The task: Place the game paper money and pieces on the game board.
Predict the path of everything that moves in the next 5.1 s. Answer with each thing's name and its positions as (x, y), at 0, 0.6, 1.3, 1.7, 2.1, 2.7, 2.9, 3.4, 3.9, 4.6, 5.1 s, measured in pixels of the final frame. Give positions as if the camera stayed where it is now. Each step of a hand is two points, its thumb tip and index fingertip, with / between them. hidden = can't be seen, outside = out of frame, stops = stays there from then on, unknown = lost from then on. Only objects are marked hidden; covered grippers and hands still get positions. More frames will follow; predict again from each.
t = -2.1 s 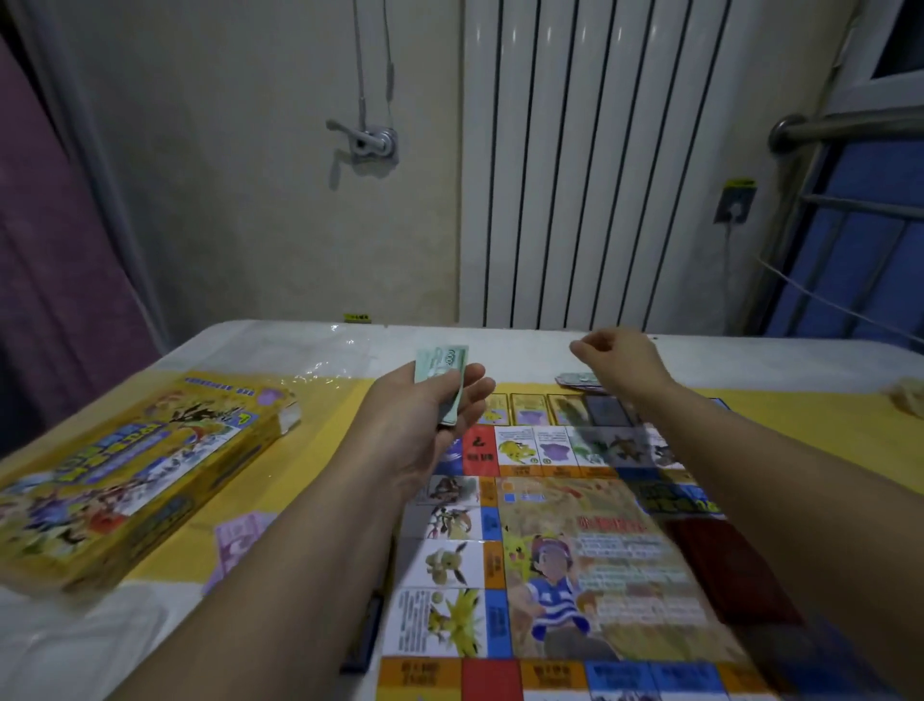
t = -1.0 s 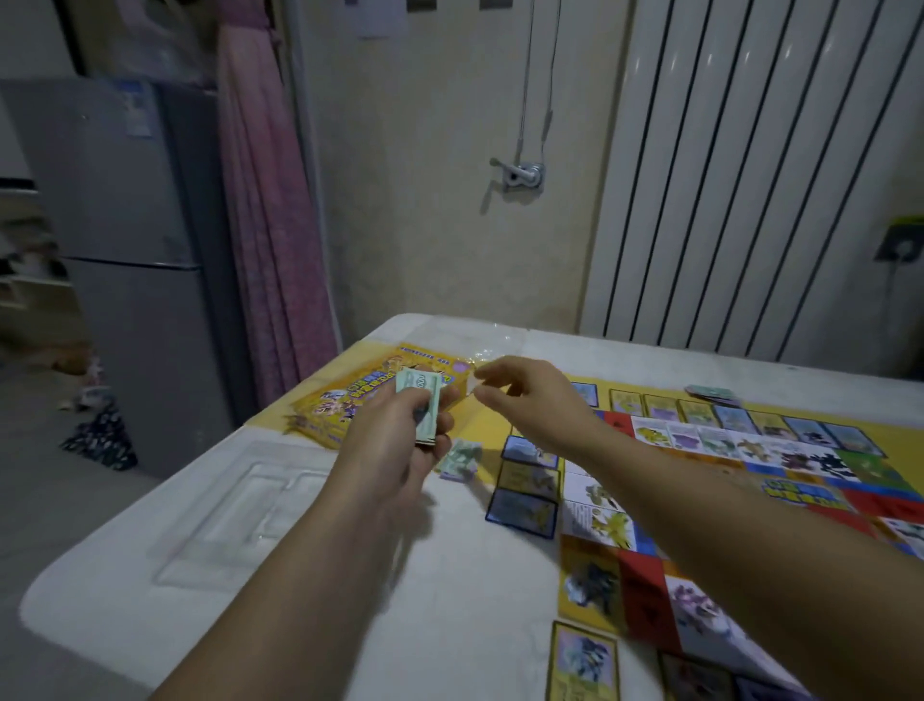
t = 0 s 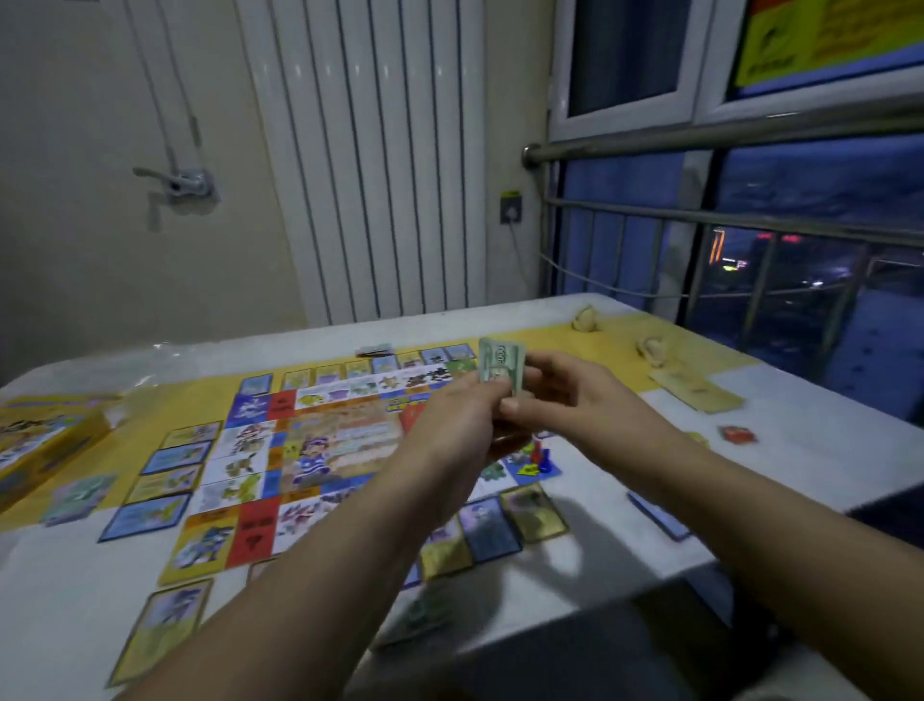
stack of green paper money: (501, 369) (824, 447) (800, 479) (802, 478) (808, 475) hidden hidden hidden hidden hidden hidden
bunch of green star tokens: hidden hidden hidden (625, 467) (626, 468) (624, 467) (618, 462) (620, 460) (619, 456) (622, 455) (627, 409)
left hand: (512, 380)/(547, 377) (686, 456)/(721, 439) (630, 460)/(629, 453) (625, 469)/(630, 460) (633, 471)/(630, 459) (612, 460)/(608, 447) (606, 461)/(596, 458) (619, 465)/(607, 463) (624, 463)/(611, 453) (622, 467)/(599, 461) (627, 421)/(617, 425)
right hand: (488, 405)/(490, 360) (801, 436)/(801, 442) (783, 469)/(778, 459) (786, 471)/(776, 462) (782, 455)/(772, 450) (625, 446)/(621, 441) (621, 468)/(615, 448) (623, 474)/(619, 463) (622, 477)/(629, 460) (627, 477)/(647, 462) (626, 429)/(622, 406)

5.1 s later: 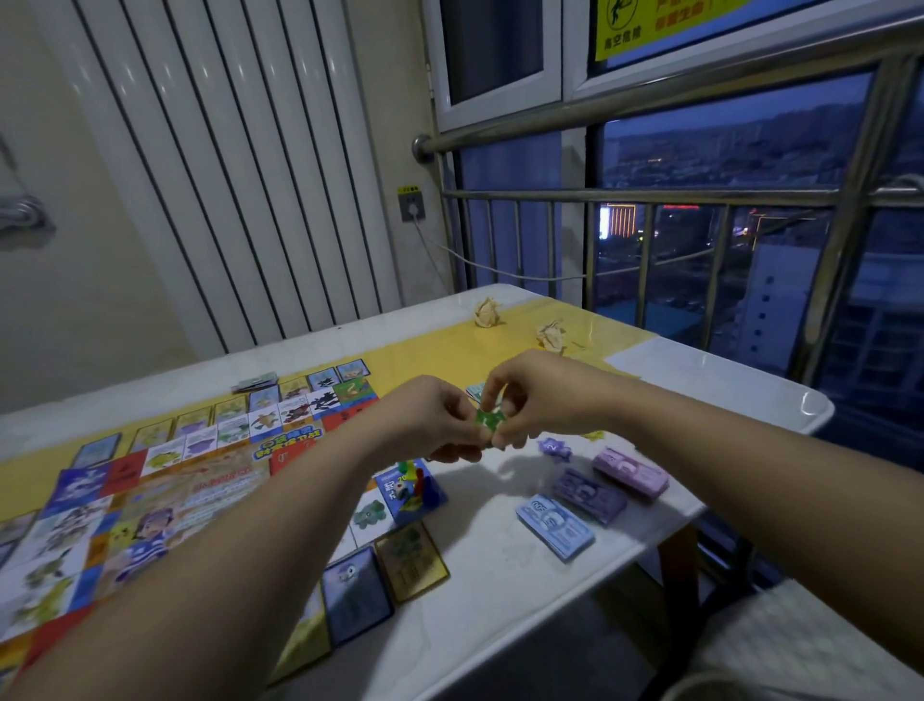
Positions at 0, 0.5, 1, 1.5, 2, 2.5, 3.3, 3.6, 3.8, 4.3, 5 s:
bunch of green star tokens: (491, 419) (325, 495) (136, 671) (109, 692) outside outside (381, 393) (375, 392) (364, 399) (219, 420) (71, 430)
green star token: hidden hidden hidden hidden (202, 654) outside stops
green star token: hidden hidden hidden hidden hidden hidden (392, 364) (482, 390) stops
green star token: hidden hidden hidden hidden hidden hidden hidden hidden hidden (204, 409) (216, 365)
left hand: (492, 433)/(481, 440) (339, 522)/(324, 501) (139, 620)/(204, 586) (132, 666)/(173, 642) (45, 680)/(92, 647) (123, 670)/(152, 661) (385, 366)/(404, 373) (378, 375)/(400, 371) (370, 390)/(390, 382) (245, 417)/(260, 407) (72, 419)/(94, 397)
right hand: (493, 442)/(484, 417) (332, 503)/(323, 487) (107, 678)/(113, 647) (117, 676)/(135, 665) (184, 678)/(182, 666) (161, 653)/(165, 642) (392, 358)/(392, 352) (473, 377)/(474, 375) (456, 366)/(461, 363) (232, 409)/(235, 407) (231, 357)/(245, 361)

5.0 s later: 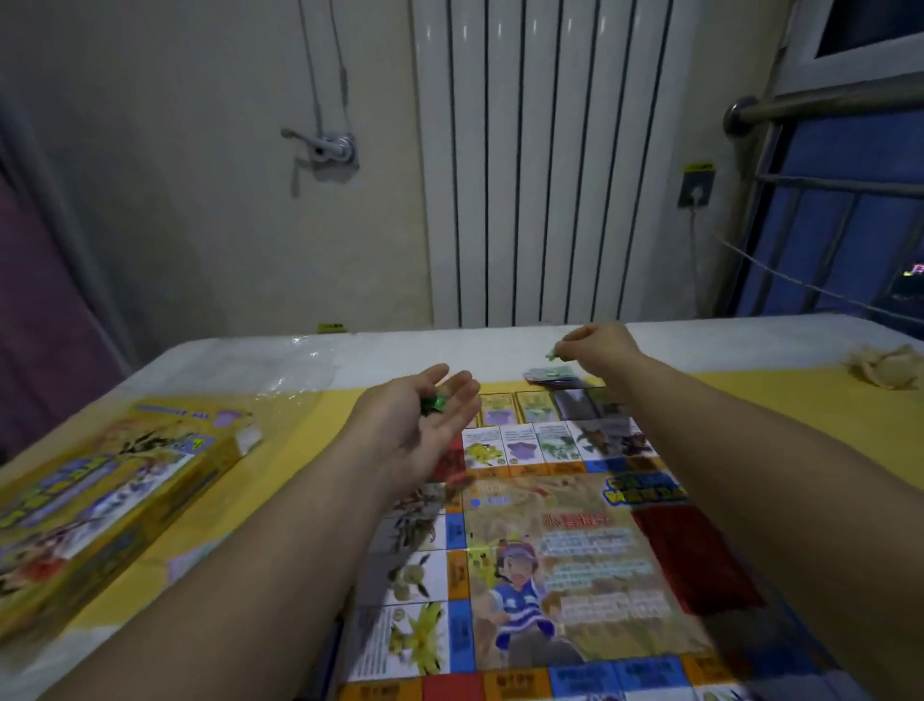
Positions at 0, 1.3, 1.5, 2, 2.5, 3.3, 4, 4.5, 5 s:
bunch of green star tokens: (433, 402) outside outside outside outside outside outside stops
green star token: (553, 356) (509, 422) (509, 422) hidden hidden hidden hidden hidden hidden
green star token: hidden (192, 528) (191, 581) stops
left hand: (438, 390)/(457, 370) outside outside/(1, 566) (421, 691)/(507, 658) outside outside outside outside outside
right hand: (554, 346)/(561, 353) (156, 513)/(182, 524) (185, 502)/(209, 508) outside/(351, 610) outside outside outside outside outside

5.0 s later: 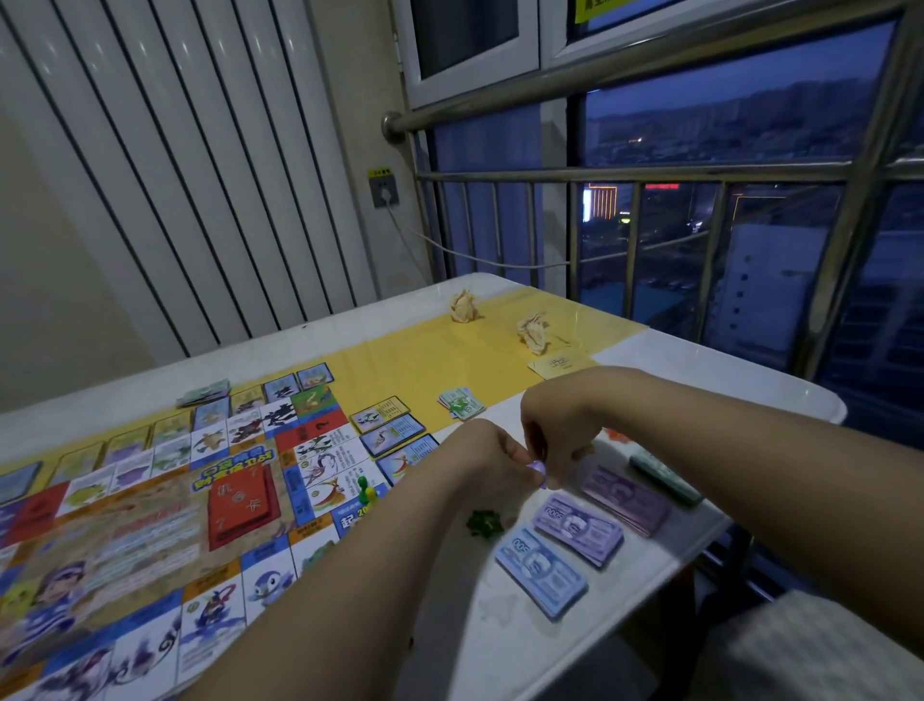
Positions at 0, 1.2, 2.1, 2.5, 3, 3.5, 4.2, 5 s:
bunch of purple star tokens: (537, 467) (478, 424) (461, 422) (424, 406) (355, 409) (299, 455) (265, 608) outside
purple star token: hidden (545, 479) (550, 482) (524, 468) (464, 495) (448, 594) outside outside
left hand: (544, 469)/(535, 476) (483, 429)/(488, 416) (470, 430)/(471, 408) (435, 413)/(437, 394) (368, 416)/(370, 394) (315, 459)/(318, 436) (289, 604)/(295, 562) outside
right hand: (546, 485)/(564, 464) (518, 438)/(518, 433) (536, 482)/(546, 454) (512, 462)/(521, 440) (453, 492)/(456, 472) (436, 595)/(420, 549) outside/(467, 700) outside

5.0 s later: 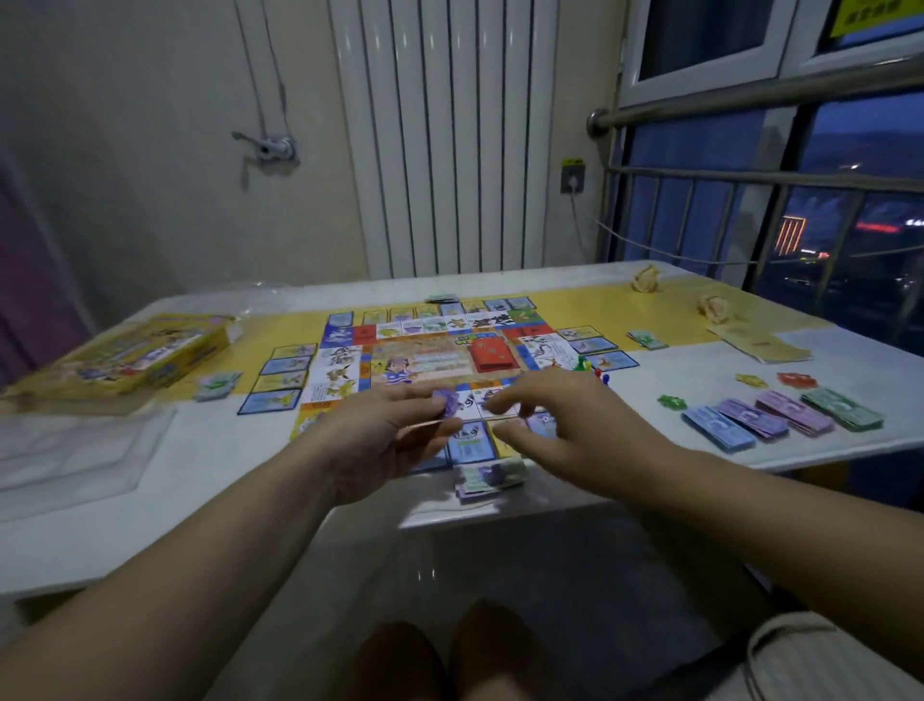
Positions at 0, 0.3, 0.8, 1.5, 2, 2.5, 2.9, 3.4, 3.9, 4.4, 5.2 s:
bunch of purple star tokens: (446, 402) (480, 376) (500, 317) (570, 317) (557, 311) (472, 318) (357, 305) (339, 308) (306, 325) (207, 351) (233, 334)
purple star token: hidden hidden hidden (581, 308) (647, 338) stops
purple star token: hidden hidden hidden hidden hidden hidden (421, 288) (433, 287) (412, 281) (383, 273) (383, 273)
purple star token: hidden hidden hidden hidden hidden hidden hidden hidden hidden (172, 318) (206, 322)
left hand: (450, 403)/(461, 393) (487, 381)/(497, 373) (506, 319)/(509, 305) (572, 313)/(586, 311) (569, 308)/(574, 312) (472, 309)/(482, 314) (352, 299)/(363, 297) (341, 304)/(347, 307) (321, 326)/(325, 320) (205, 351)/(215, 345) (224, 325)/(240, 322)
right hand: (487, 421)/(475, 398) (475, 365)/(480, 353) (504, 310)/(503, 318) (578, 308)/(578, 304) (639, 308)/(639, 309) (466, 306)/(471, 307) (420, 295)/(424, 297) (436, 277)/(445, 286) (300, 316)/(311, 323) (197, 340)/(210, 342) (225, 315)/(218, 313)

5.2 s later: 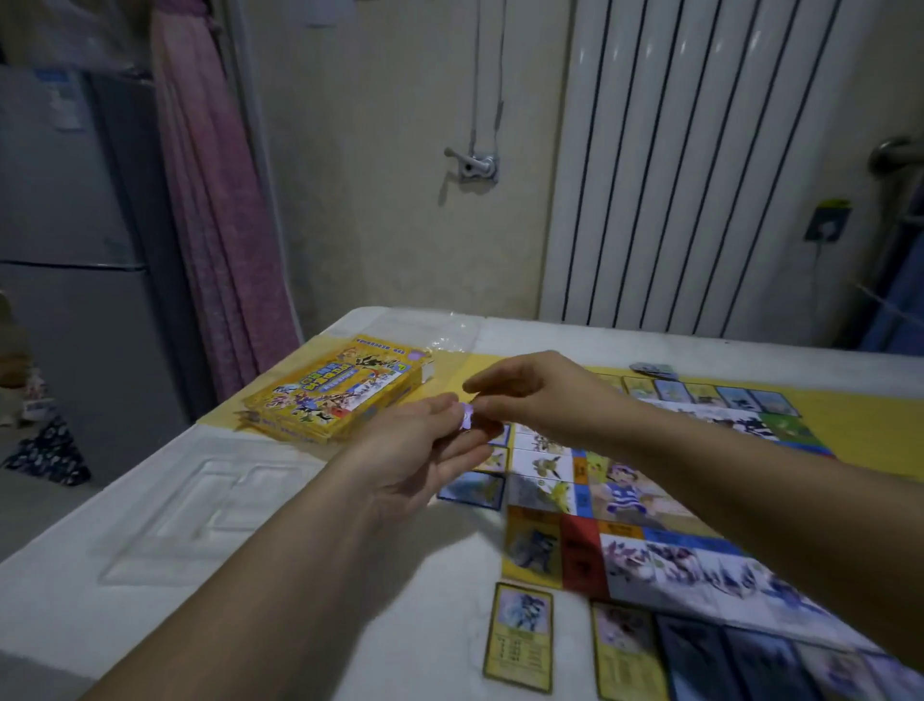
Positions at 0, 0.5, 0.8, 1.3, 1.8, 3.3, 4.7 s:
bunch of purple star tokens: (466, 416) outside outside outside stops
purple star token: (483, 447) (535, 484) hidden hidden hidden hidden hidden
left hand: (465, 410)/(472, 398) (920, 446)/outside outside outside outside outside outside
right hand: (472, 402)/(459, 392) (920, 460)/(912, 444) outside outside outside outside outside

